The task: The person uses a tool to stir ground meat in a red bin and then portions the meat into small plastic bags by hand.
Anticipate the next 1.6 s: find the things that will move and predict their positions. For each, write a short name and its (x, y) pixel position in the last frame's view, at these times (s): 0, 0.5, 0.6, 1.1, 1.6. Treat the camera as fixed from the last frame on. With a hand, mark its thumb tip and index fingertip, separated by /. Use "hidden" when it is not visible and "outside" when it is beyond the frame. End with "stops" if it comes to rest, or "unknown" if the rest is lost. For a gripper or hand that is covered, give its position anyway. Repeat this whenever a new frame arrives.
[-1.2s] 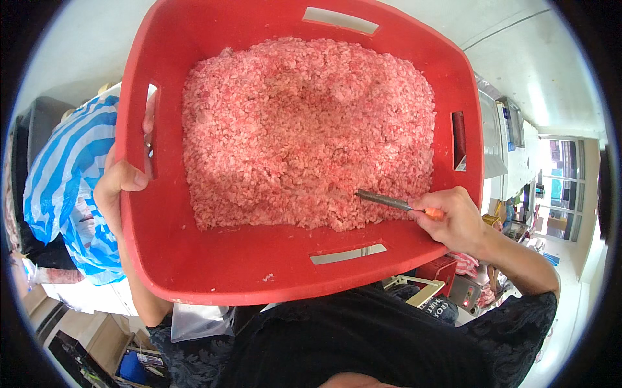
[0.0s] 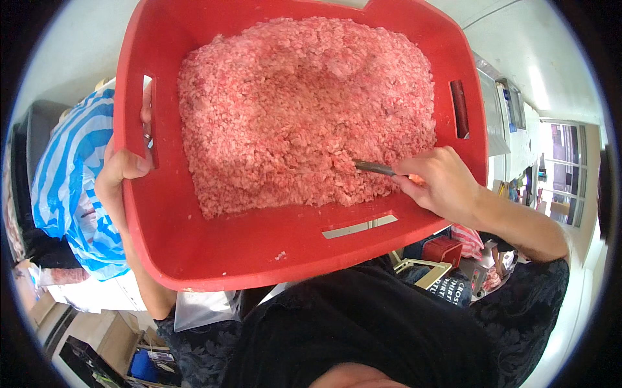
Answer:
red plastic bin of ground meat: (303, 124) (314, 145) (310, 127) (290, 118) (292, 119)
orange-handled knife: (387, 171) (317, 145) (315, 145) (418, 155) (296, 74)
left hand: (128, 183)/(148, 87) (133, 151)/(152, 80) (132, 153)/(149, 81) (151, 140)/(164, 102) (154, 132)/(166, 100)
right hand: (402, 181)/(406, 177) (300, 131)/(292, 126) (303, 125)/(296, 121) (443, 160)/(429, 143) (330, 60)/(325, 46)

